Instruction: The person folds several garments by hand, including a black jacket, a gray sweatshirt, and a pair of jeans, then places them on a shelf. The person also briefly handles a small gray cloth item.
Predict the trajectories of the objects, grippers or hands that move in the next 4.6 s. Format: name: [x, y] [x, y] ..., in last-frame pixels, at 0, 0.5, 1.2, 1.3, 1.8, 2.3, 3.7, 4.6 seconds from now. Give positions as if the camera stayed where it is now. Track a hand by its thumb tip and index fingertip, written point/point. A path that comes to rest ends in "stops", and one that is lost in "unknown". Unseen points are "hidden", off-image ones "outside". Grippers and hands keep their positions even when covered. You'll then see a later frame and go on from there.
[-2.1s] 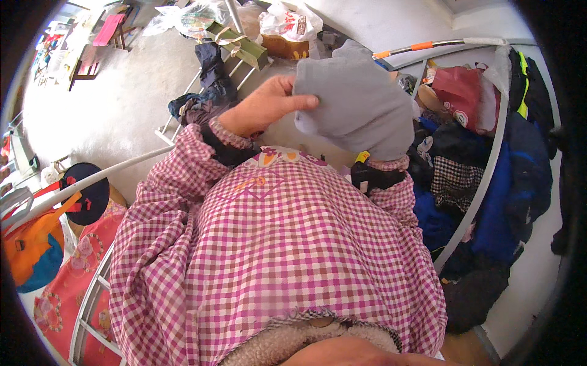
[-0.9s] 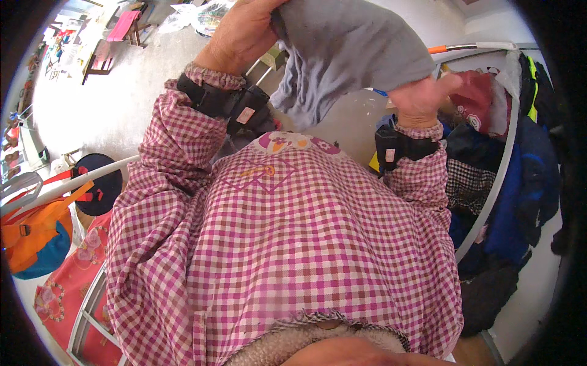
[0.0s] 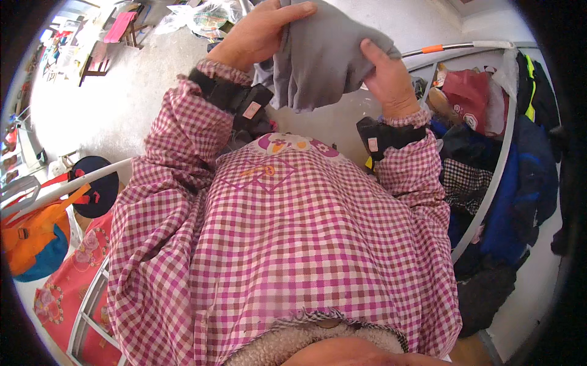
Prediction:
gray cloth garment: [323, 53] [323, 47] [328, 46] [329, 50] [312, 68] [317, 74] [343, 78] [362, 69]
left hand: [316, 16]/[324, 14] [288, 3]/[301, 4] [300, 15]/[315, 11] [311, 28]/[316, 21] [303, 25]/[315, 29] [304, 75]/[302, 45] [340, 41]/[343, 40] [347, 43]/[350, 41]
right hand: [355, 55]/[352, 40] [367, 32]/[354, 19] [375, 36]/[361, 21] [373, 36]/[360, 21] [322, 70]/[320, 53] [349, 51]/[333, 44] [388, 113]/[384, 40] [406, 64]/[382, 47]

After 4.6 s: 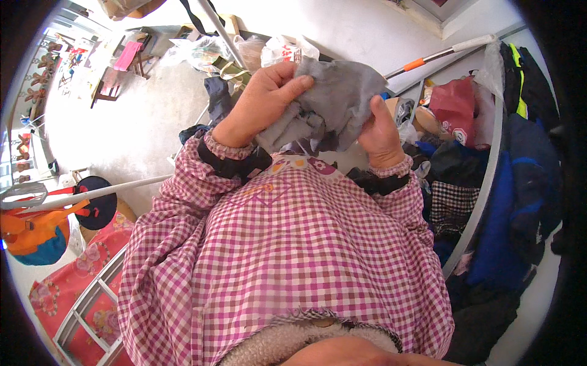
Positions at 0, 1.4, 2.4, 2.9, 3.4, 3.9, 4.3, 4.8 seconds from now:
gray cloth garment: [328, 105] [336, 95] [376, 87] [386, 86] [374, 107] [364, 108] [352, 113] [343, 109]
left hand: [308, 81]/[315, 78] [314, 77]/[322, 67] [343, 140]/[360, 134] [366, 119]/[380, 105] [353, 123]/[365, 107] [352, 104]/[361, 91] [352, 99]/[356, 91] [351, 95]/[350, 87]
right hand: [373, 94]/[349, 80] [350, 96]/[351, 77] [405, 85]/[390, 65] [398, 101]/[392, 77] [399, 93]/[383, 74] [378, 91]/[368, 76] [366, 89]/[354, 77] [361, 87]/[348, 78]

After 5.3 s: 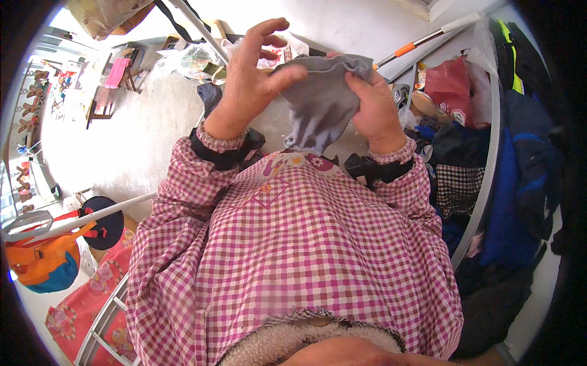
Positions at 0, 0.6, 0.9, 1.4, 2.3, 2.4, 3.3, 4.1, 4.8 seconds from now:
gray cloth garment: [323, 96] [318, 84] [316, 94] [282, 213] [274, 238] [275, 224] [264, 161] [269, 160] [259, 220]
left hand: [305, 66]/[288, 28] [279, 54]/[287, 47] [229, 73]/[235, 52] [230, 339]/[244, 326] [229, 216]/[252, 206] [228, 224]/[252, 212] [242, 190]/[246, 190] [161, 223]/[180, 207] [192, 209]/[253, 158]
right hand: [341, 76]/[327, 61] [370, 47]/[360, 43] [408, 80]/[398, 53] [378, 312]/[352, 329] [297, 213]/[280, 200] [294, 199]/[286, 201] [296, 177]/[290, 182] [351, 218]/[339, 201] [294, 168]/[267, 151]

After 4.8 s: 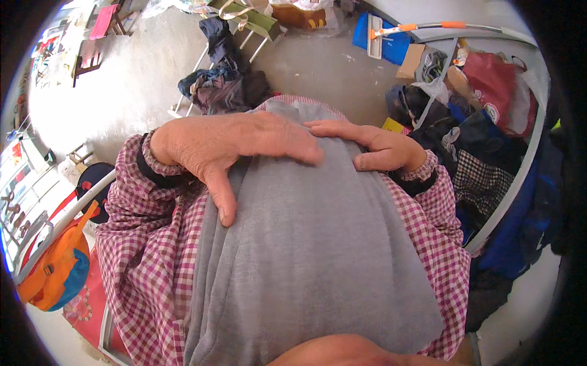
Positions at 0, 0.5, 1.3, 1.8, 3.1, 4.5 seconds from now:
gray cloth garment: [312, 238] [310, 232] [372, 243] [370, 274] hidden [530, 257]
left hand: [227, 233]/[305, 155] [282, 107]/[273, 112] [298, 314]/[329, 329] [256, 361]/[332, 347] [547, 200]/[550, 192] [526, 218]/[533, 214]
right hand: [354, 168]/[310, 128] [343, 166]/[309, 144] [376, 166]/[355, 125] [448, 284]/[426, 280] [507, 265]/[518, 258] [523, 269]/[527, 280]

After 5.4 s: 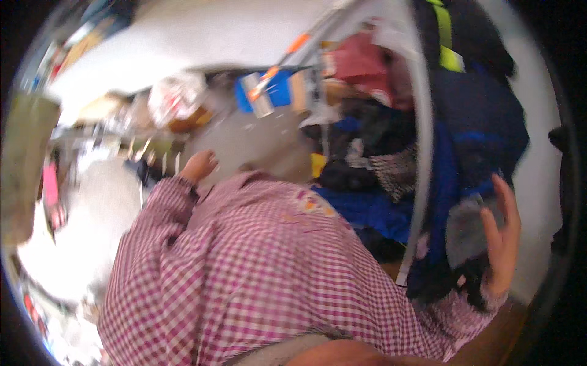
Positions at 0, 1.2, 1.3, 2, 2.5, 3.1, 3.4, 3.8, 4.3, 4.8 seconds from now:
dark blue jeans: [149, 172] [149, 172] [149, 172] [149, 172] [144, 168] [143, 177] [128, 210] [113, 248] [204, 329] [170, 329]
left hand: [216, 161]/[212, 155] [239, 281]/[239, 281] [239, 281]/[240, 281] [236, 242]/[228, 235] [253, 237]/[242, 229] [250, 243]/[242, 233] [191, 242]/[186, 238] [149, 253]/[117, 224] [171, 219]/[160, 185] [64, 238]/[58, 234]
right hand: [483, 211]/[493, 179] [261, 204]/[260, 197] [259, 203]/[258, 197] [175, 177]/[177, 171] [148, 168]/[143, 168] [165, 179]/[164, 178] [141, 194]/[138, 195] [129, 259]/[126, 256] outside outside

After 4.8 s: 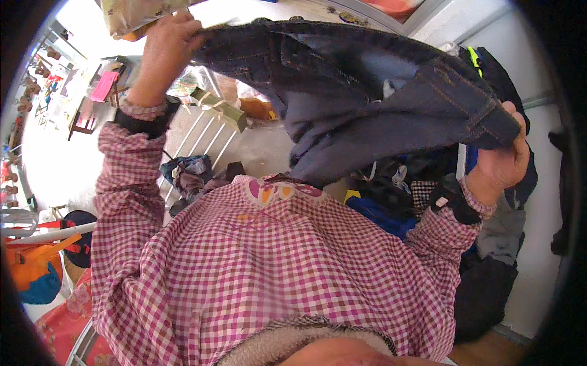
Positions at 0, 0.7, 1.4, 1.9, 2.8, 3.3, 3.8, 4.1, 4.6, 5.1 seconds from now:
dark blue jeans: [353, 101] [272, 102] [304, 121] [365, 120] [337, 67] [300, 92] [286, 132] [307, 162] [305, 172] [304, 176]
left hand: [202, 34]/[199, 28] outside [196, 71]/[197, 69] [324, 134]/[343, 122] [328, 122]/[345, 104] [316, 89]/[321, 82] [268, 79]/[269, 90] [273, 98]/[271, 104] [280, 123]/[281, 125] [280, 145]/[288, 133]
right hand: [520, 140]/[510, 117] [437, 162]/[428, 115] [393, 81]/[391, 53] [460, 64]/[453, 39] [427, 5]/outside [345, 101]/[357, 25] [312, 113]/[307, 105] [279, 136]/[276, 126] [281, 147]/[286, 133] [293, 155]/[298, 140]

